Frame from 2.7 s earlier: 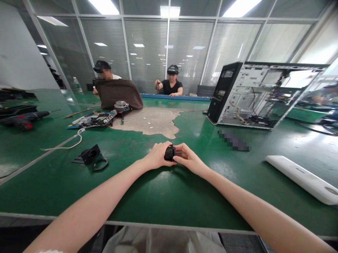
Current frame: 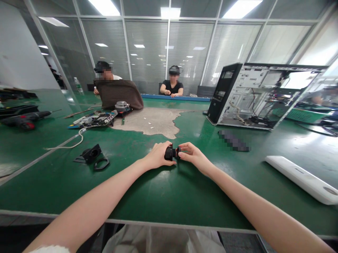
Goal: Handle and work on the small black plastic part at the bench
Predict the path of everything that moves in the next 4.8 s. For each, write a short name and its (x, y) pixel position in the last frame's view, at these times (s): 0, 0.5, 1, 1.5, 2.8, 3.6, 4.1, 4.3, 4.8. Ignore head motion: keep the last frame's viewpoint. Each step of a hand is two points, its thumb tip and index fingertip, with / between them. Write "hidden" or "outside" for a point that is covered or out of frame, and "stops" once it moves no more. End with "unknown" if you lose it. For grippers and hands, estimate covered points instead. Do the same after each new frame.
right hand: (179, 154)/(181, 148) (175, 155)/(176, 151) stops

